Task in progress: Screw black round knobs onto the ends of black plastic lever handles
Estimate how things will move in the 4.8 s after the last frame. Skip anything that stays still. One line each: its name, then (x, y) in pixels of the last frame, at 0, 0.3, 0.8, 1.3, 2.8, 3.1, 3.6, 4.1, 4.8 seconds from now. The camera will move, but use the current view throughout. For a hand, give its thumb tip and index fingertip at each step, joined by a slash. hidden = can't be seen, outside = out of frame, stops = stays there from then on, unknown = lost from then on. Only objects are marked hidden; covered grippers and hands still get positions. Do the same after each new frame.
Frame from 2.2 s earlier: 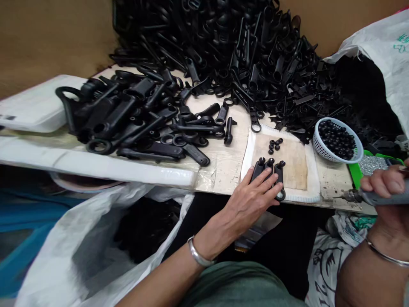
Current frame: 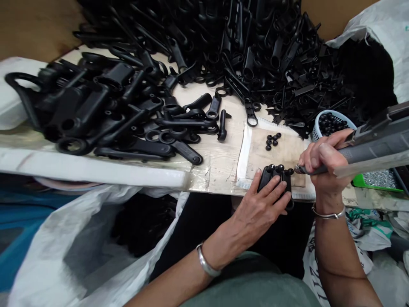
gray electric screwdriver: (358, 156) (365, 160) (350, 152) (348, 150) (337, 150) (335, 150) (332, 146) (320, 147) (394, 175)
right hand: (315, 141)/(325, 154) (336, 143)/(351, 133) (316, 137)/(331, 130) (312, 142)/(332, 133) (308, 139)/(324, 125) (303, 140)/(317, 128) (299, 138)/(314, 128) (279, 140)/(296, 142) (367, 146)/(390, 133)

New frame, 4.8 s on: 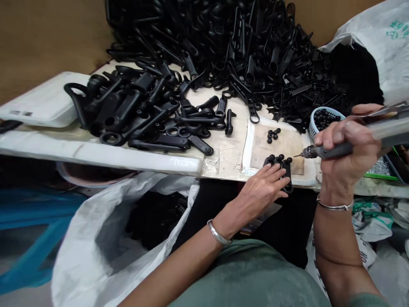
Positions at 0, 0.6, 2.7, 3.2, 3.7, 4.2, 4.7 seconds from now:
gray electric screwdriver: (361, 142) (380, 197) hidden hidden hidden hidden hidden
black lever handle with knob: (268, 165) (260, 177) hidden hidden hidden (216, 122) (216, 122)
black lever handle with knob: (277, 165) (273, 178) hidden hidden hidden (225, 115) (225, 115)
black lever handle with knob: (287, 175) (285, 176) hidden hidden hidden (233, 110) (233, 110)
black plastic lever handle: hidden hidden hidden (233, 151) (233, 151) (278, 165) (308, 172)
black plastic lever handle: hidden hidden (228, 127) (212, 121) (220, 116) (229, 153) (296, 170)
left hand: (287, 194)/(288, 181) (292, 164)/(285, 159) (227, 147)/(233, 117) (217, 125)/(218, 125) (226, 121)/(230, 123) (233, 153)/(238, 151) (287, 167)/(301, 161)
right hand: (340, 123)/(356, 112) (379, 181)/(400, 175) unknown

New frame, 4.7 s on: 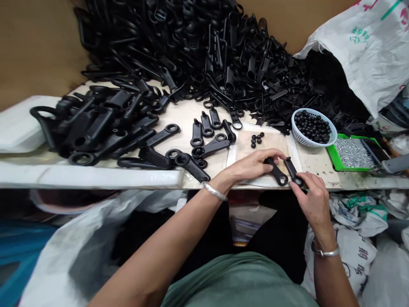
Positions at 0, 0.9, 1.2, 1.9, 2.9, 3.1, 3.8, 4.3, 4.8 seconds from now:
black plastic lever handle: (212, 148) (212, 148) (231, 154) (269, 167) (270, 171) stops
black plastic lever handle: hidden hidden hidden (219, 153) (221, 152) (224, 151) (261, 173) stops
black plastic lever handle: (194, 168) (194, 168) (194, 168) (194, 168) (199, 171) (200, 170) (243, 170) stops
left hand: (270, 169)/(285, 162) (265, 153)/(272, 152) (218, 142)/(223, 145) (266, 155)/(274, 150) (188, 180)/(212, 169) (190, 176)/(211, 170) (244, 160)/(247, 149) (244, 161)/(243, 161) (233, 139)/(237, 140)
right hand: (292, 181)/(294, 174) (292, 186)/(296, 174) (291, 182)/(294, 173) (295, 182)/(295, 175) (220, 166)/(224, 161) (229, 159)/(230, 161) (263, 159)/(258, 162) (303, 165)/(297, 159) (309, 180)/(306, 175)

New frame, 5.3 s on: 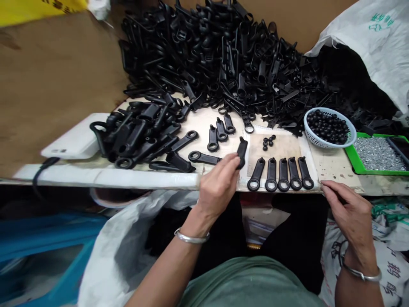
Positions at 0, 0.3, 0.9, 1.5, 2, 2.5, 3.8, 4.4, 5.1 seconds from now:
black plastic lever handle: (241, 153) (244, 167) (247, 172) stops
black round knob: hidden hidden hidden hidden (279, 134) (298, 136) (302, 156) stops
left hand: (235, 168)/(241, 159) (236, 182)/(245, 176) (238, 193)/(248, 186) (271, 209)/(280, 207) (265, 206)/(275, 205) (283, 206)/(290, 205) (305, 195)/(315, 183) (307, 191)/(316, 183) (307, 192)/(316, 183)
right hand: (325, 189)/(321, 183) (326, 192)/(321, 185) (325, 189)/(320, 183) (333, 135)/(332, 124) (282, 137)/(275, 138) (299, 141)/(294, 136) (305, 157)/(299, 154) stops

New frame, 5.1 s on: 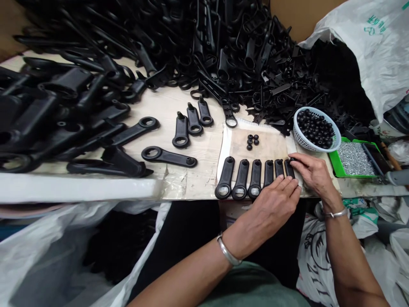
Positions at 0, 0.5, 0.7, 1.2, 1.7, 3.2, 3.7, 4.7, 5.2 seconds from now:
black round knob: (256, 137) (256, 137) (258, 139) (281, 150) (291, 161) (283, 156) (283, 159) (282, 159) hidden
right hand: (291, 161)/(286, 155) (276, 144)/(270, 143) (259, 144)/(255, 140) (279, 155)/(279, 148) (292, 164)/(292, 157) (285, 157)/(279, 154) (284, 158)/(278, 156) (284, 161)/(278, 157) (264, 137)/(254, 131)

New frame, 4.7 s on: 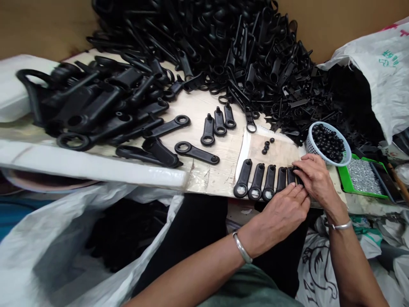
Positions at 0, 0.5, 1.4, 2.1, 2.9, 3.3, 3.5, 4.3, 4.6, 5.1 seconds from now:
black round knob: (272, 140) (273, 140) (299, 165) (286, 169) (282, 169) hidden hidden hidden hidden hidden
black round knob: hidden hidden (266, 147) (266, 147) (266, 147) (266, 149) (270, 149) (278, 164) stops
left hand: (303, 207)/(308, 200) (305, 210)/(312, 198) (286, 200)/(290, 191) (282, 202)/(290, 191) (284, 201)/(291, 190) (282, 203)/(290, 190) (274, 198)/(279, 189) (274, 198)/(278, 188) (274, 198)/(278, 188) (272, 201)/(278, 187)
right hand: (295, 170)/(290, 165) (278, 145)/(270, 139) (295, 167)/(297, 163) (287, 170)/(285, 166) (285, 171)/(281, 167) (272, 151)/(264, 148) (271, 150)/(268, 148) (280, 166)/(276, 161) (279, 167)/(275, 162) (278, 166)/(271, 169)

